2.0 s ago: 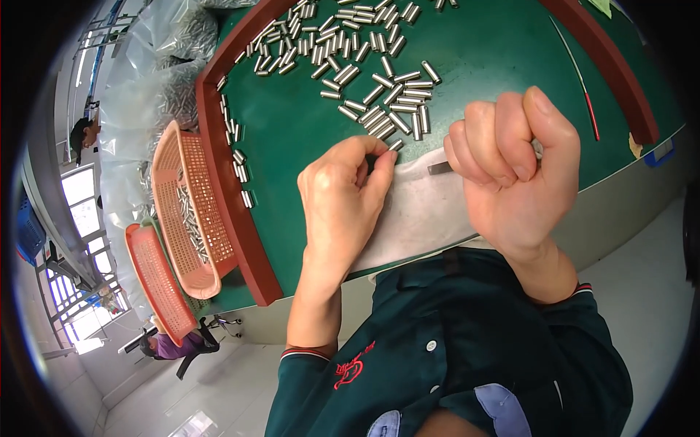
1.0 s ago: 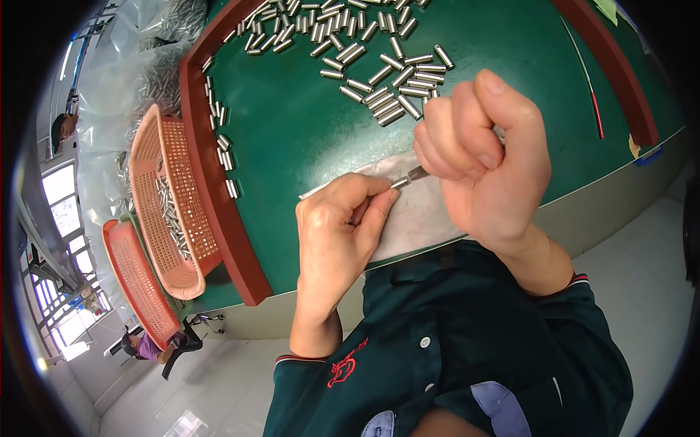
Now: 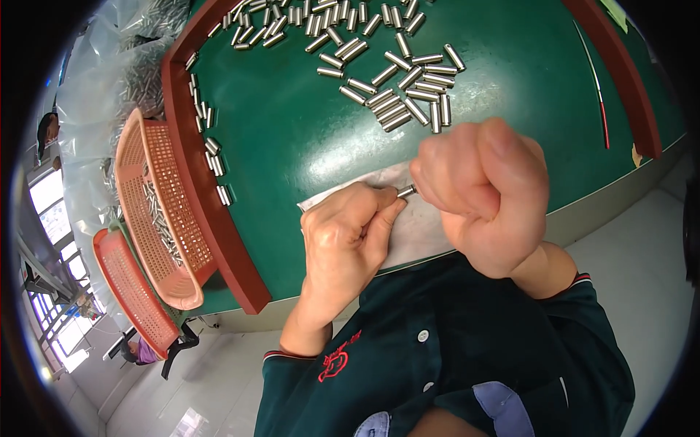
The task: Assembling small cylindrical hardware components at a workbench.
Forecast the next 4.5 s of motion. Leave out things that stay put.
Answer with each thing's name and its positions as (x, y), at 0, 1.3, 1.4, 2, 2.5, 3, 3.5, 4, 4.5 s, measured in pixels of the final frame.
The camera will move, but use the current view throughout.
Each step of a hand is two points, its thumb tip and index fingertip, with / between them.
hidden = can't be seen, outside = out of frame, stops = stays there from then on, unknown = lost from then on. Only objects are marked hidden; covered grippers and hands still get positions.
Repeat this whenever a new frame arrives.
metal hand tool with flat tip: (421, 187) (535, 178) (534, 177) (463, 178) (453, 178) (477, 185) (501, 192) (511, 195) (514, 184)
small steel cylinder: (396, 121) (396, 121) (396, 121) (399, 186) (399, 186) (399, 190) (400, 180) hidden hidden
left hand: (393, 203)/(385, 202) (384, 136)/(374, 126) (382, 135)/(373, 126) (386, 195)/(377, 188) (388, 194)/(381, 189) (390, 199)/(385, 199) (388, 185)/(381, 184) (128, 274)/(127, 269) (317, 143)/(309, 143)
right hand: (489, 121)/(486, 205) (582, 124)/(566, 191) (583, 123)/(566, 190) (508, 94)/(508, 181) (506, 96)/(505, 182) (458, 113)/(465, 197) (543, 111)/(532, 193) (550, 139)/(532, 206) (551, 133)/(538, 201)

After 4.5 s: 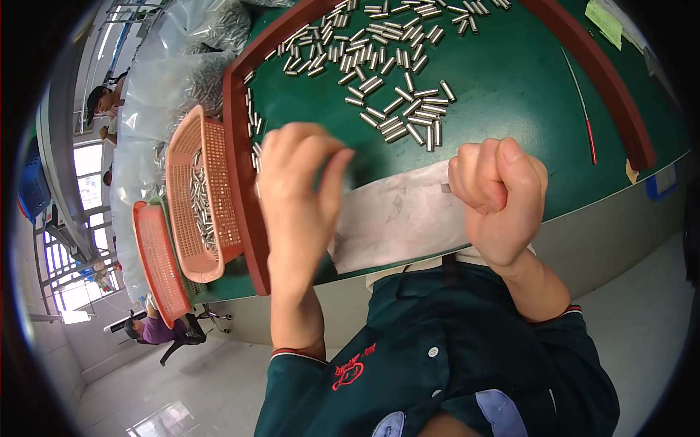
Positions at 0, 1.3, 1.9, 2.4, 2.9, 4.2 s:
metal hand tool with flat tip: (475, 186) (409, 178) (401, 176) (396, 178) (400, 181) (467, 180)
small steel cylinder: (395, 134) (389, 195) (389, 196) (391, 197) (390, 197) hidden
small steel cylinder: (393, 130) (393, 130) (393, 130) (393, 130) (393, 130) (392, 201)
left hand: (334, 154)/(328, 153) (379, 204)/(376, 195) (379, 204)/(377, 197) (380, 207)/(377, 200) (380, 207)/(376, 198) (383, 210)/(381, 205)
right hand: (502, 140)/(501, 203) (442, 108)/(452, 176) (426, 108)/(438, 172) (427, 115)/(434, 183) (430, 126)/(436, 191) (511, 125)/(509, 187)

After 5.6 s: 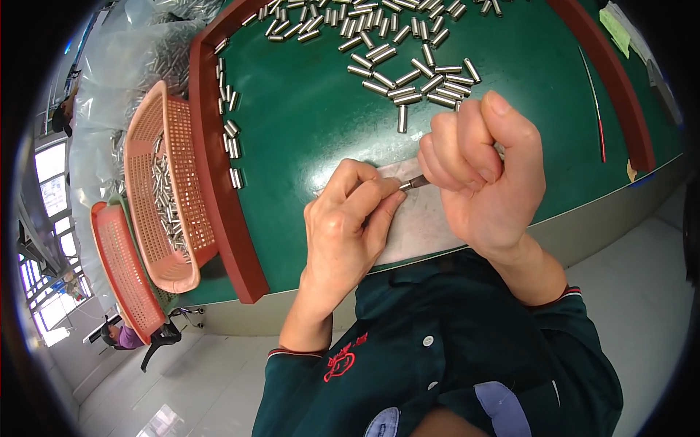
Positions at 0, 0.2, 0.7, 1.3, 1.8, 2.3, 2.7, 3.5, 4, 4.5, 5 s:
metal hand tool with flat tip: (450, 169) (445, 167) (474, 177) (503, 189) (505, 179) (507, 182) (508, 175) (512, 163) (495, 182) (482, 200) (481, 193)
small steel cylinder: (404, 187) (403, 186) (402, 188) (375, 183) hidden hidden hidden hidden hidden hidden hidden
left hand: (394, 195)/(391, 188) (394, 196)/(391, 189) (395, 195)/(391, 192) (358, 189)/(355, 183) (199, 199)/(193, 172) (342, 167)/(377, 127) (284, 264)/(286, 231) (285, 323)/(286, 329) (307, 238)/(262, 236) (303, 240)/(289, 233) (394, 134)/(374, 135)
right hand: (492, 93)/(494, 172) (488, 91)/(489, 174) (432, 120)/(452, 195) (542, 145)/(531, 201) (548, 141)/(536, 194) (553, 139)/(538, 196) (565, 123)/(550, 183) (561, 122)/(550, 175) (551, 142)/(527, 187) (527, 145)/(507, 203) (508, 146)/(500, 202)

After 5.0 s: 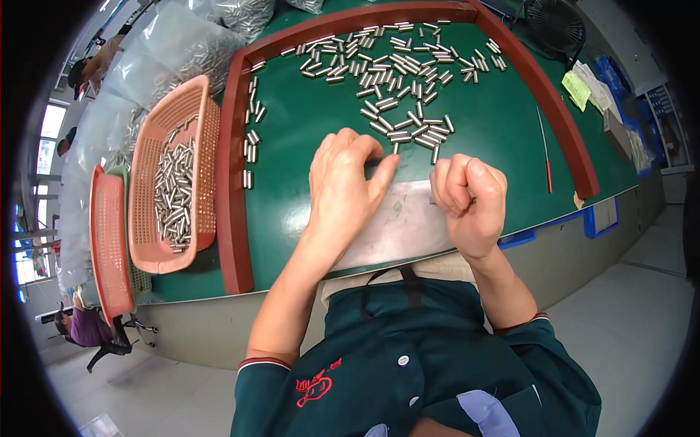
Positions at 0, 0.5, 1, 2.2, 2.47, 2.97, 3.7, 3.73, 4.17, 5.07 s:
metal hand tool with flat tip: (448, 197) (459, 171) (456, 173) (449, 171) (458, 177) (473, 188) (475, 187) (476, 187) (463, 182) (458, 182)
small steel cylinder: (395, 150) (408, 197) (407, 199) (407, 200) (407, 200) (404, 192) hidden hidden hidden hidden
small steel cylinder: (400, 139) (400, 139) (400, 139) (400, 139) (400, 139) (400, 139) (399, 146) (401, 149) (407, 201) (408, 201)
left hand: (387, 163)/(372, 162) (395, 209)/(394, 203) (395, 207)/(394, 204) (396, 211)/(396, 204) (398, 205)/(396, 202) (390, 199)/(388, 194) (390, 151)/(384, 145) (389, 159)/(384, 153) (395, 205)/(391, 203) (396, 208)/(391, 206)
right hand: (467, 163)/(462, 206) (502, 128)/(482, 182) (491, 127)/(481, 180) (478, 131)/(472, 186) (456, 142)/(450, 197) (503, 151)/(490, 199) (509, 155)/(493, 198) (510, 154)/(493, 198) (497, 142)/(486, 191) (492, 140)/(483, 190)

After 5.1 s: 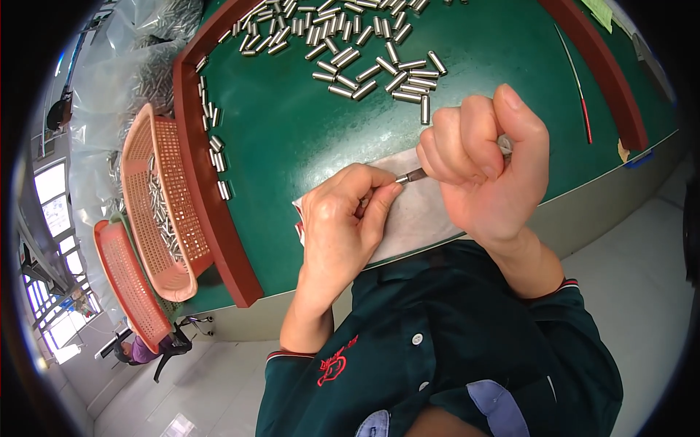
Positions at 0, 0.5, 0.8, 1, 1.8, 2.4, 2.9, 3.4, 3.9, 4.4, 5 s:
metal hand tool with flat tip: (456, 160) (454, 158) (447, 162) (436, 164) (483, 172) (483, 168) (483, 165) (492, 165) (469, 163) (464, 161) (444, 166)
small steel cylinder: (400, 179) (401, 180) (400, 181) (399, 180) (322, 188) hidden hidden hidden hidden hidden hidden
small steel cylinder: (340, 92) (340, 92) (340, 92) (340, 92) (340, 92) (341, 93) (319, 130) (399, 183) (405, 181) stops
left hand: (389, 187)/(381, 188) (392, 191)/(384, 190) (391, 194)/(386, 192) (390, 196)/(385, 196) (314, 181)/(324, 180) (346, 108)/(333, 100) (332, 138)/(306, 134) (390, 192)/(380, 185) (392, 191)/(384, 192) (393, 189)/(386, 190) (395, 197)/(387, 198)
right hand: (502, 85)/(497, 167) (504, 83)/(495, 165) (497, 87)/(488, 174) (482, 95)/(477, 184) (523, 112)/(508, 178) (525, 110)/(510, 177) (527, 108)/(516, 173) (541, 99)/(528, 173) (503, 88)/(503, 166) (495, 83)/(498, 163) (483, 97)/(485, 187)

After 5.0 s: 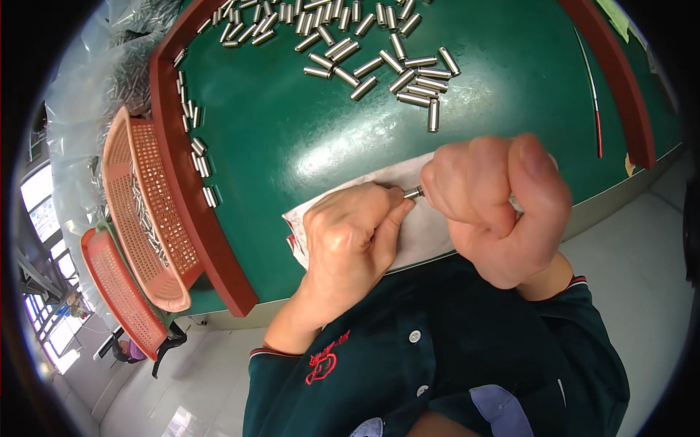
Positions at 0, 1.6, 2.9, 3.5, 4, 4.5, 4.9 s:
metal hand tool with flat tip: (466, 198) (502, 198) hidden (487, 195) (481, 201) (477, 207) (497, 220)
small steel cylinder: (363, 87) (371, 97) (409, 189) (412, 195) (411, 199) (405, 174) (400, 170)
left hand: (398, 205)/(390, 207) (356, 114)/(343, 113) (397, 201)/(387, 199) (399, 204)/(389, 205) (399, 207)/(389, 213) (396, 185)/(386, 186) (393, 181)/(383, 180)
right hand: (521, 124)/(506, 220) (551, 126)/(527, 201) unknown

